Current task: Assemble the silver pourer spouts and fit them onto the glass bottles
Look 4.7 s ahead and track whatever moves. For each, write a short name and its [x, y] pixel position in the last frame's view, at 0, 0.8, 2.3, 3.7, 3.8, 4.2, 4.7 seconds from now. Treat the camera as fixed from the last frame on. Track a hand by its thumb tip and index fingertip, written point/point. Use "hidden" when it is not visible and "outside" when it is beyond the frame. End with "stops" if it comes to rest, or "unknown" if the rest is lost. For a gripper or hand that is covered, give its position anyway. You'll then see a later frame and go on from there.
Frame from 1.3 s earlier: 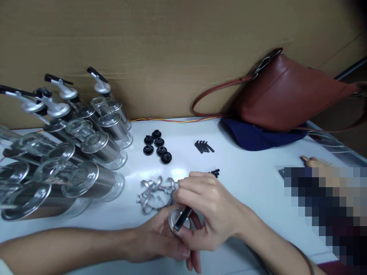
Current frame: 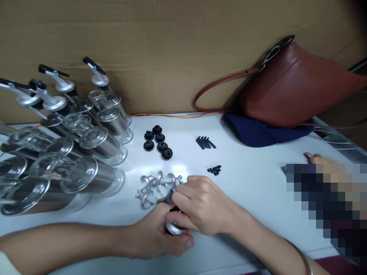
black plastic lever: [175, 209] hidden [222, 142] [212, 143] [211, 143] [211, 143] hidden
left hand: [191, 242]/[177, 241] [191, 241]/[174, 242] [200, 256]/[184, 243] stops
right hand: [163, 214]/[182, 211] [164, 209]/[177, 211] [222, 141]/[228, 145] [216, 150]/[211, 147] [214, 151]/[211, 147] [214, 149]/[208, 149] [212, 151]/[199, 150]

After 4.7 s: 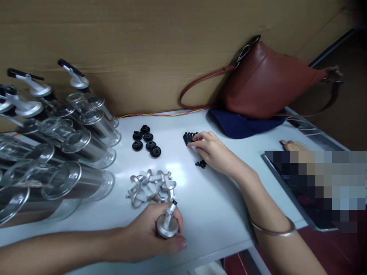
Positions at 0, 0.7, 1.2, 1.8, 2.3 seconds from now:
silver pourer spout: [167, 223] [167, 222] [167, 217] [169, 217] [167, 214]
left hand: [186, 246]/[175, 235] [188, 246]/[175, 235] [182, 236]/[176, 225] [182, 242]/[175, 221] [175, 228]/[178, 217]
right hand: [198, 147]/[186, 147] [194, 147]/[187, 145] [167, 194]/[174, 208] [166, 193]/[182, 215] [164, 186]/[181, 209]

